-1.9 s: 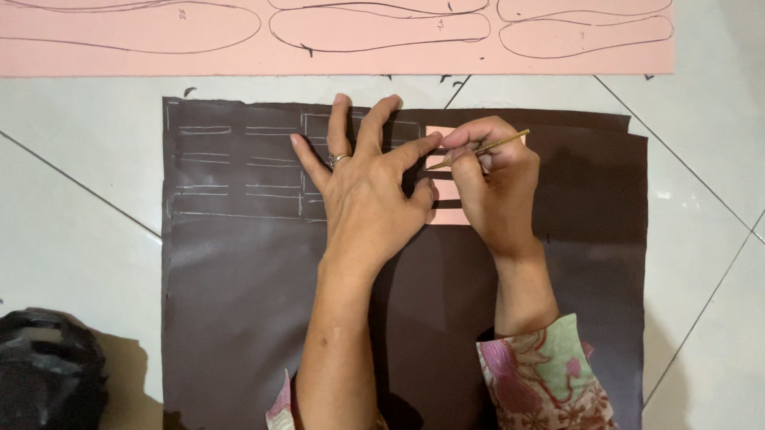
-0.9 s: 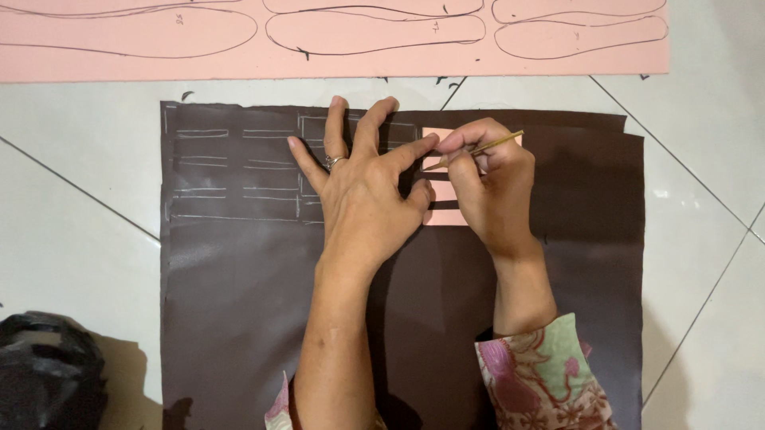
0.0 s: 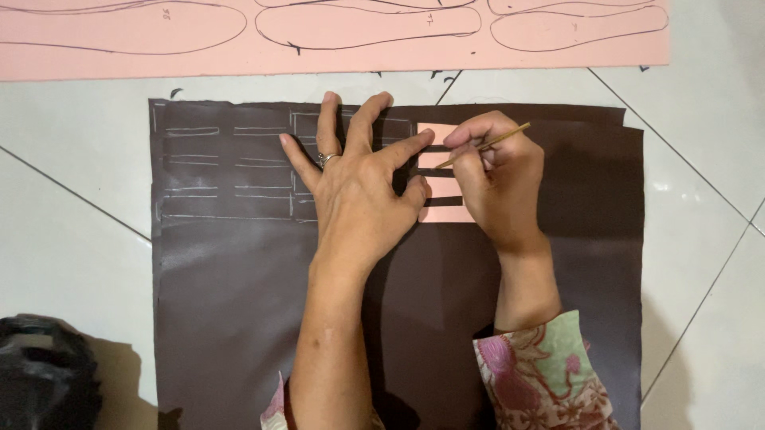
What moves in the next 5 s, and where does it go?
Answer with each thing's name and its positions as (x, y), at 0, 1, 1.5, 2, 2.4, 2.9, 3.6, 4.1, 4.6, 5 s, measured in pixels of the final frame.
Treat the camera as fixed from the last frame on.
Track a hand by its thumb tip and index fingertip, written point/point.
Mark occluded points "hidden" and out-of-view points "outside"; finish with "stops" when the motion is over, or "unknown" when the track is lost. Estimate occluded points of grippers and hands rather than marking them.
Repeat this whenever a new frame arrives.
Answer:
thin gold marking pen: (483, 146) (484, 147) (467, 151) (470, 153) (489, 150) (505, 148) (507, 145) (491, 147) (465, 154) (462, 156)
right hand: (463, 143)/(452, 141) (470, 145)/(462, 139) (449, 151)/(439, 146) (454, 154)/(445, 151) (475, 150)/(464, 150) (492, 150)/(479, 151) (496, 150)/(479, 141) (473, 147)/(466, 141) (449, 158)/(440, 151) (447, 160)/(434, 154)

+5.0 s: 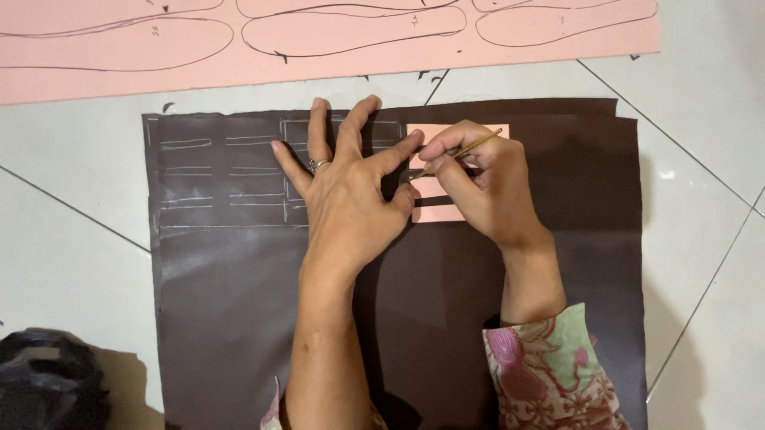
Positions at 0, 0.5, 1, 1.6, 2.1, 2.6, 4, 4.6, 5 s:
thin gold marking pen: (455, 155) (455, 160) (455, 157) (452, 165) (453, 167) (465, 167) (472, 165) (461, 173) (463, 173)
left hand: (413, 197)/(420, 148) (406, 181)/(419, 149) (401, 183)/(419, 148) (401, 182)/(419, 147) (422, 192)/(418, 147) stops
right hand: (441, 160)/(427, 154) (440, 168)/(425, 167) (441, 162)/(426, 159) (438, 174)/(424, 175) (439, 176)/(427, 179) (449, 176)/(436, 174) (456, 161)/(438, 152) (441, 176)/(424, 165) (445, 175)/(426, 169)

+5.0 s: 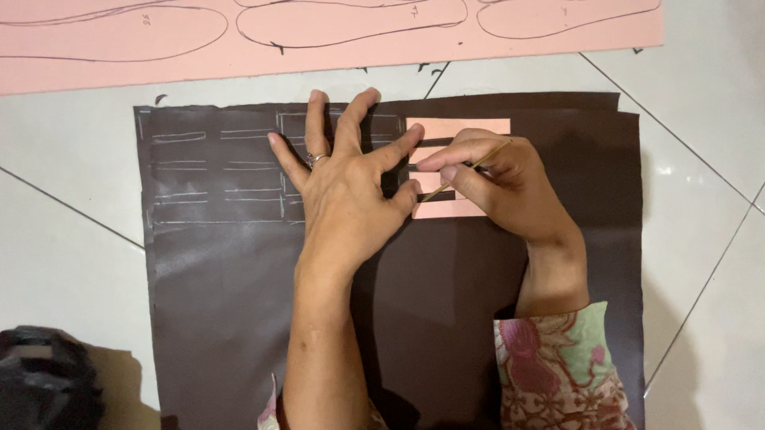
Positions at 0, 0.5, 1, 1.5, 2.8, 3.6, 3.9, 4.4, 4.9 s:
thin gold marking pen: (465, 171) (466, 171) (496, 164) (532, 118) (490, 94) (462, 106) (461, 109) (484, 104) (508, 99)
left hand: (422, 189)/(419, 140) (422, 210)/(420, 140) (421, 212)/(419, 140) (427, 181)/(417, 142) (485, 219)/(464, 137) (480, 219)/(467, 146) (484, 216)/(471, 147) (485, 217)/(471, 135) (491, 215)/(481, 129)
right hand: (446, 173)/(427, 167) (449, 174)/(427, 173) (485, 165)/(463, 174) (541, 91)/(510, 82) (483, 93)/(474, 73) (450, 107)/(445, 95) (448, 106)/(445, 95) (469, 101)/(463, 77) (494, 95)/(496, 60)

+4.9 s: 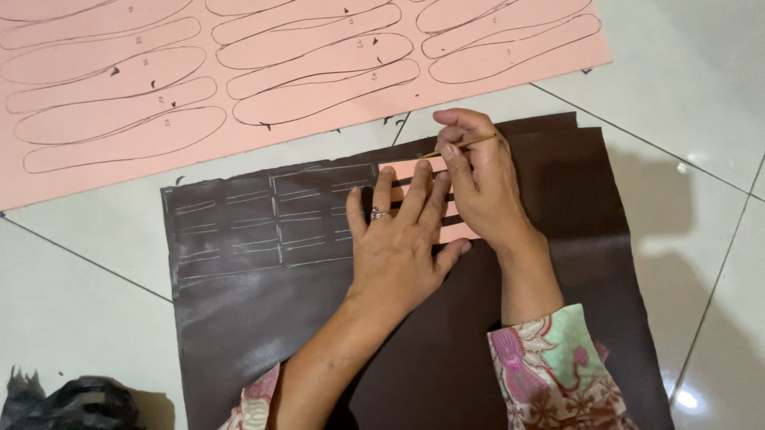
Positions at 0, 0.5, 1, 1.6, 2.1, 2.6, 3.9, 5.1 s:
thin gold marking pen: (458, 146) (483, 137) (502, 136) (520, 133) (521, 135) (516, 137) (473, 151) (490, 146)
left hand: (466, 243)/(442, 172) (465, 246)/(436, 168) (467, 244)/(433, 171) (465, 244)/(434, 170) (465, 245)/(433, 172) (465, 245)/(433, 173) (429, 213)/(426, 180) (431, 216)/(427, 181)
right hand: (445, 144)/(441, 118) (469, 138)/(481, 96) (489, 132)/(504, 97) (509, 129)/(522, 99) (507, 125)/(516, 112) (507, 127)/(516, 113) (457, 152)/(459, 137) (478, 139)/(483, 124)

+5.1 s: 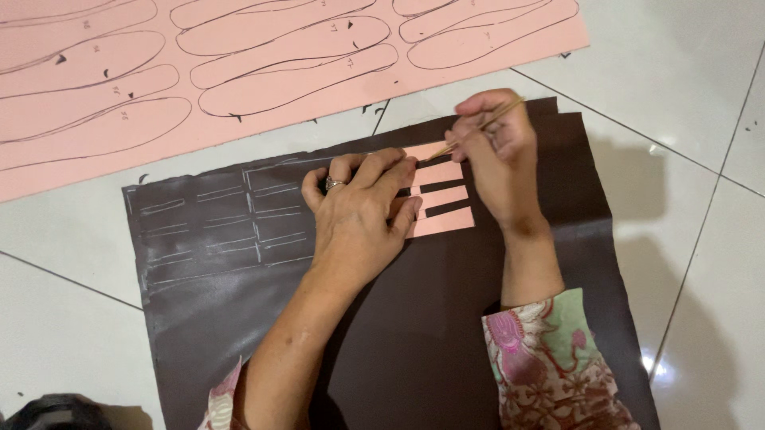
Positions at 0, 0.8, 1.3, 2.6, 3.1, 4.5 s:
thin gold marking pen: (475, 130) (455, 140) (484, 132) (458, 155) (470, 154) (461, 156)
right hand: (463, 124)/(467, 107) (442, 138)/(443, 127) (471, 125)/(472, 118) (448, 155)/(444, 148) (462, 153)/(456, 148) (451, 157)/(449, 151)

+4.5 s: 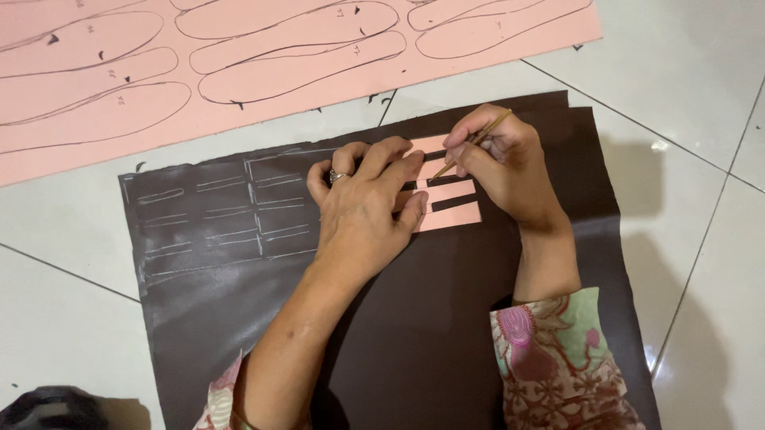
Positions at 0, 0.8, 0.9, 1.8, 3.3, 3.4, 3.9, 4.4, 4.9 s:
thin gold marking pen: (470, 146) (469, 150) (475, 149) (518, 128) (518, 209) (517, 212) (512, 219) (523, 214) (539, 208)
left hand: (422, 203)/(418, 163) (422, 203)/(418, 162) (422, 204)/(418, 163) (418, 211)/(417, 164) (436, 203)/(431, 166) (438, 206)/(432, 167) stops
right hand: (459, 147)/(457, 141) (461, 153)/(455, 152) (465, 152)/(459, 151) (510, 127)/(506, 119) (489, 205)/(511, 200) (487, 206)/(508, 204) (478, 212)/(494, 213) (490, 201)/(506, 205) (507, 195)/(522, 198)

